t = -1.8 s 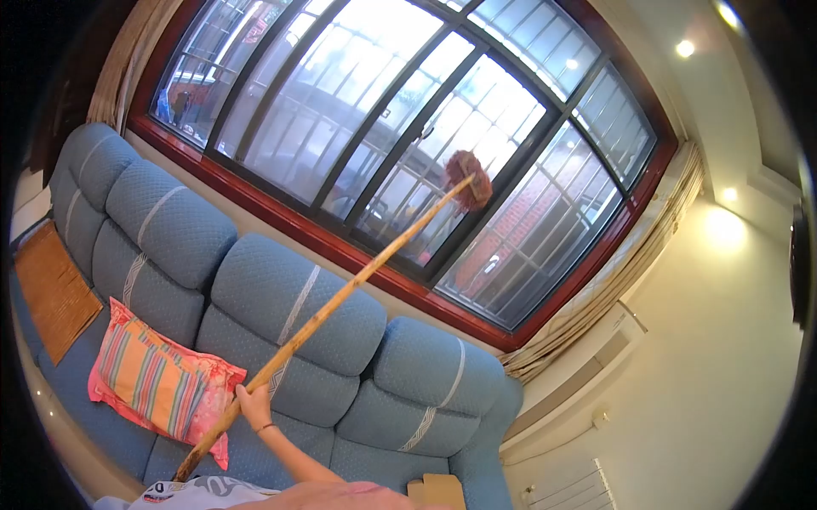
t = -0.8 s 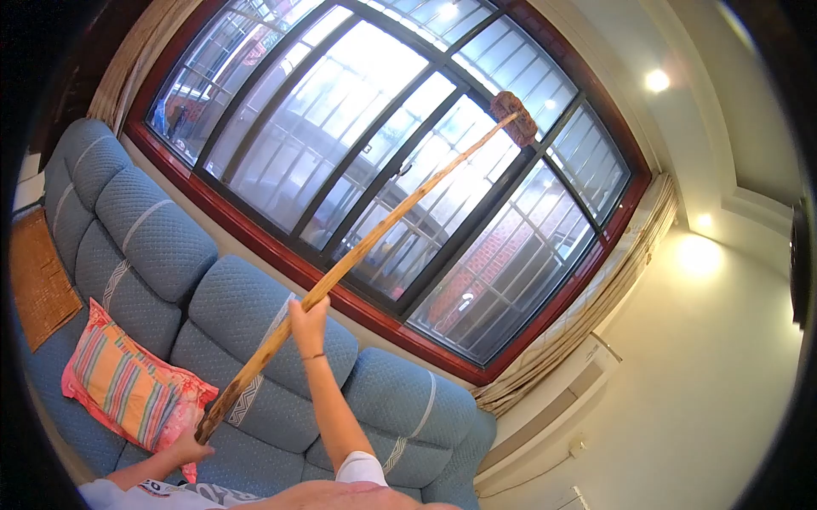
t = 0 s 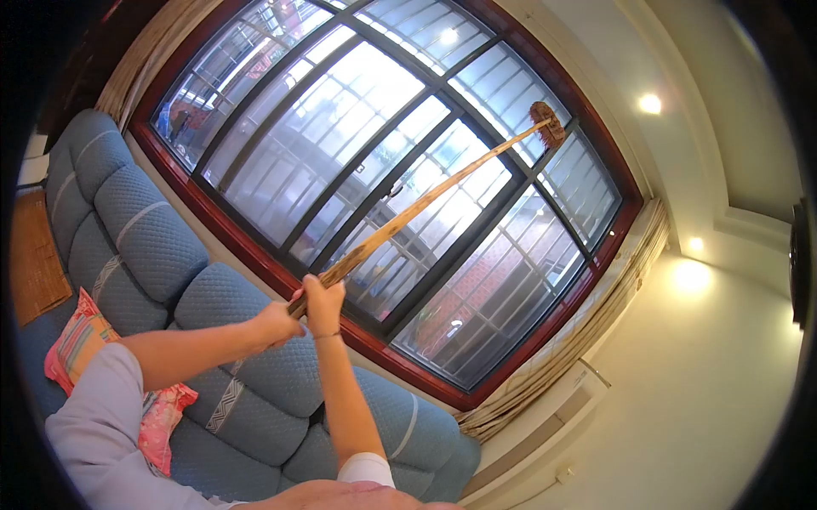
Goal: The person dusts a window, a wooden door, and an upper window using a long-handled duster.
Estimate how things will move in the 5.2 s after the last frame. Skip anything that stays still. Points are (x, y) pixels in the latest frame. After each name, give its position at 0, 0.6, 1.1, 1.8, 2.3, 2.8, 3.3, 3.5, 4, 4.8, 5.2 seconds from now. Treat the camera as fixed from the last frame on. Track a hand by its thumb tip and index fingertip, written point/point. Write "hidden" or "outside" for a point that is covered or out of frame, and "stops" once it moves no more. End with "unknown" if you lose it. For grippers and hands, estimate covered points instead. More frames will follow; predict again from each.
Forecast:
long wooden-handled duster with brown head: (415, 209) (403, 137) (350, 98) (306, 171) (359, 160) (374, 203) (284, 187) (245, 158) (208, 139) (224, 85) (244, 47)
left hand: (305, 333)/(299, 325) (325, 235)/(315, 230) (258, 208)/(249, 203) (163, 358)/(154, 353) (231, 301)/(223, 299) (243, 344)/(235, 338) (151, 353)/(146, 348) (114, 319)/(109, 314) (78, 308)/(75, 302) (112, 227)/(107, 226) (184, 133)/(174, 138)
right hand: (309, 275)/(319, 276) (328, 183)/(328, 190) (264, 156)/(264, 165) (165, 290)/(178, 285) (252, 227)/(260, 228) (323, 227)/(326, 232) (235, 226)/(244, 229) (201, 198)/(211, 201) (138, 193)/(149, 198) (151, 188)/(166, 190) (184, 127)/(199, 130)

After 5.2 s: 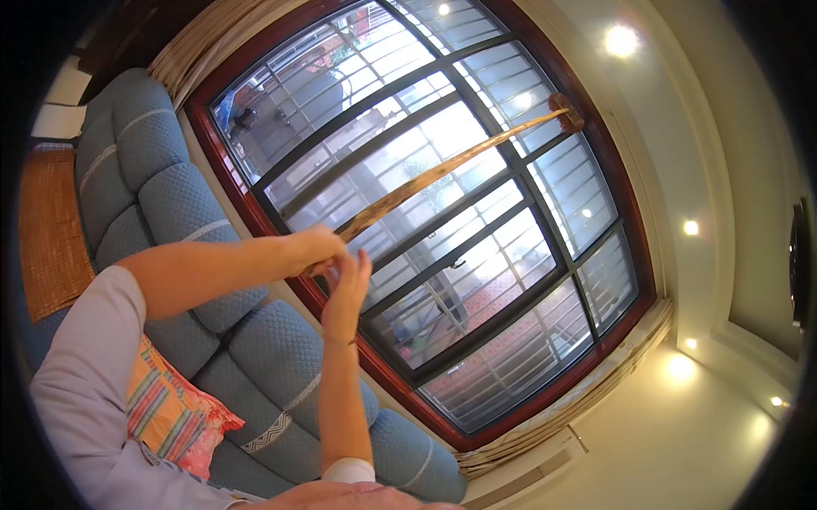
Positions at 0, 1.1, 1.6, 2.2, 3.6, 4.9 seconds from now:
long wooden-handled duster with brown head: (431, 176) (311, 153) (365, 107) (331, 107) (325, 59) (302, 133)
left hand: (346, 257)/(334, 261) (160, 248)/(174, 233) (264, 178)/(277, 167) (219, 187)/(227, 181) (222, 141)/(217, 138) (142, 246)/(137, 242)
right hand: (354, 257)/(356, 248) (174, 223)/(172, 224) (286, 151)/(281, 158) (228, 159)/(229, 164) (240, 110)/(237, 120) (184, 183)/(187, 187)

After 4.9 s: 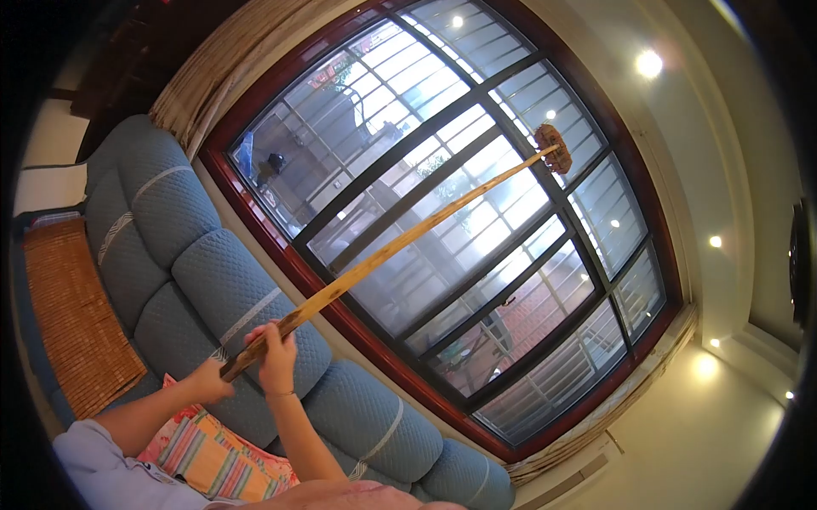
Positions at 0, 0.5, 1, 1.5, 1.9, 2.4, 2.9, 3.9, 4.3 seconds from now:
long wooden-handled duster with brown head: (393, 247) (444, 200) (426, 143) (371, 171) (401, 125) (366, 126) (336, 200) (355, 225) (344, 233)
left hand: (233, 392)/(225, 387) (327, 306)/(319, 300) (336, 243)/(329, 239) (249, 314)/(242, 310) (302, 246)/(292, 242) (248, 253)/(239, 251) (184, 395)/(178, 393) (186, 419)/(181, 414) (174, 431)/(171, 421)
right hand: (269, 325)/(272, 327) (350, 244)/(349, 250) (354, 179)/(354, 185) (282, 226)/(285, 233) (337, 165)/(336, 172) (292, 167)/(292, 174) (254, 258)/(258, 262) (249, 297)/(262, 298) (233, 313)/(244, 314)

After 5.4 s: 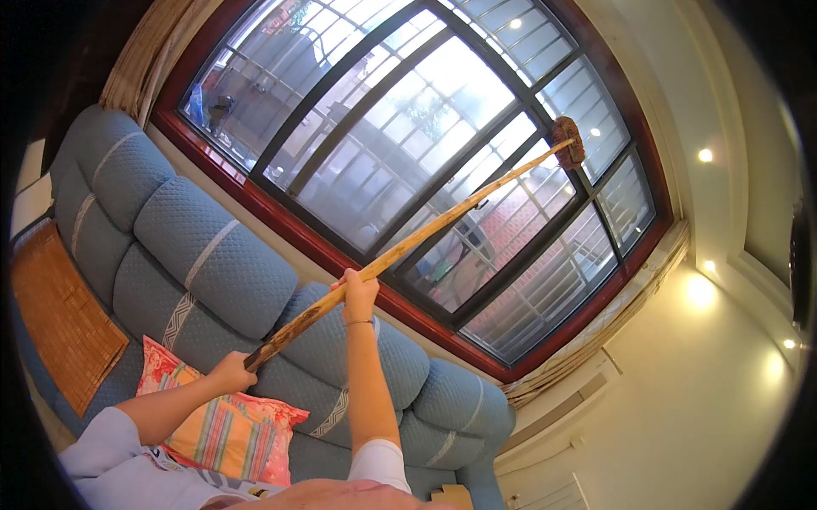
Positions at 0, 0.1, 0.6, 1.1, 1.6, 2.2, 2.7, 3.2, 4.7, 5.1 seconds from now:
long wooden-handled duster with brown head: (419, 236) (430, 242) (457, 259) (443, 273) (421, 296) (385, 316) (361, 352) (362, 320) (263, 372) (277, 375)
left hand: (254, 377)/(246, 374) (269, 375)/(263, 372) (307, 368)/(307, 360) (291, 378)/(289, 371) (268, 402)/(266, 395) (204, 416)/(204, 411) (192, 459)/(189, 454) (205, 450)/(206, 445) (110, 476)/(107, 472) (124, 485)/(118, 479)
right hand: (348, 270)/(348, 274) (366, 273)/(365, 276) (410, 275)/(408, 280) (394, 293)/(394, 298) (364, 321)/(369, 319) (301, 351)/(306, 348) (272, 393)/(275, 397) (283, 369)/(285, 375) (173, 417)/(176, 423) (183, 427)/(184, 432)

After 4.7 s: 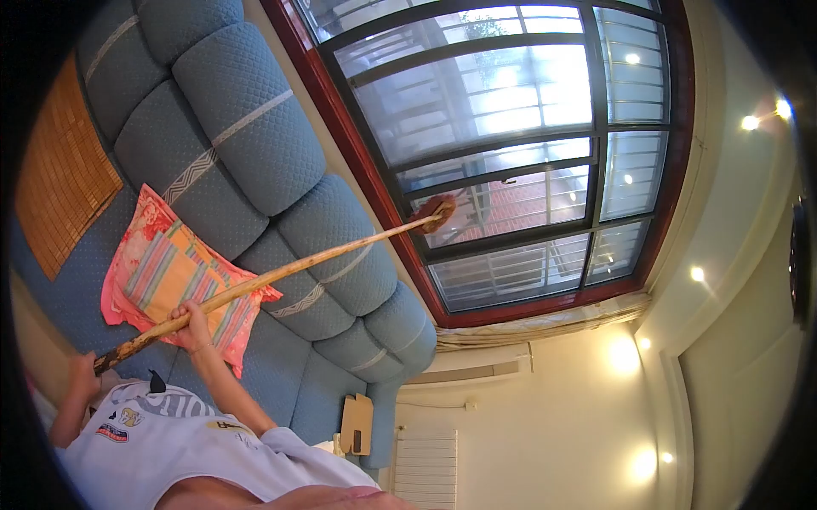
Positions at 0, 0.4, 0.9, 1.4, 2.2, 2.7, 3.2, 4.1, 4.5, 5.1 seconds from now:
long wooden-handled duster with brown head: (288, 269) (302, 275) (410, 222) (389, 218) (206, 229) (223, 208) (360, 70) (282, 110) (204, 150) (195, 142)
left hand: (94, 371)/(92, 367) (108, 378)/(101, 372) (202, 317)/(199, 309) (193, 325)/(190, 320) unknown
right hand: (183, 301)/(186, 308) (188, 310)/(189, 317) (321, 240)/(317, 246) (304, 238)/(303, 243) (121, 261)/(120, 267) (116, 244)/(115, 251) (269, 93)/(264, 102) (214, 117)/(208, 127) (120, 159)/(118, 168) (99, 168)/(99, 175)

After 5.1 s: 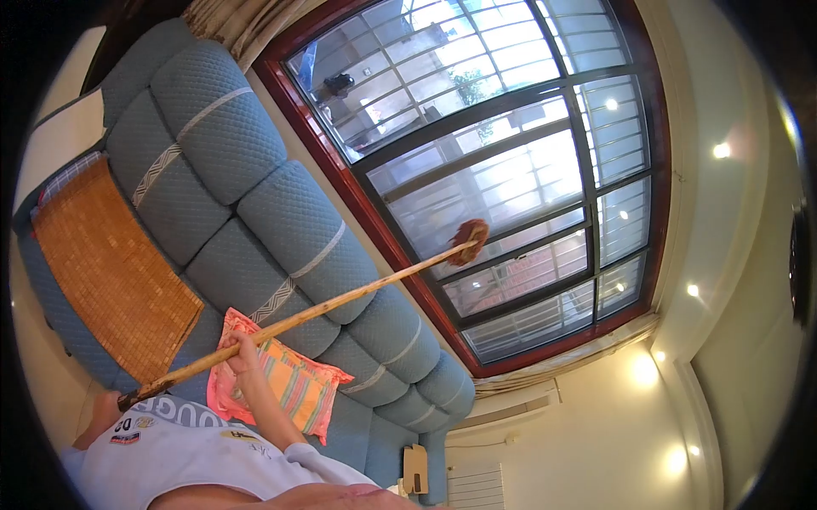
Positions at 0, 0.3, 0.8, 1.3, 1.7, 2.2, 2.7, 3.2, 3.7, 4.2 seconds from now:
long wooden-handled duster with brown head: (317, 310) (375, 250) (398, 178) (359, 177) (299, 193) (267, 238) (261, 254) (365, 200) (407, 204) (326, 225)
left hand: (130, 408)/(119, 405) (171, 369)/(165, 364) (230, 313)/(223, 309) (174, 349)/(168, 346) (108, 395)/(105, 385) (99, 402)/(94, 393) (100, 407)/(95, 398) (141, 369)/(137, 359) (202, 358)/(192, 354) (124, 396)/(115, 391)
right hand: (232, 330)/(235, 336) (293, 276)/(294, 281) (358, 183)/(357, 188) (263, 227)/(273, 226) (173, 283)/(187, 278) (155, 327)/(154, 336) (159, 345)/(156, 355) (299, 228)/(311, 227) (372, 202)/(378, 207) (249, 262)/(262, 265)

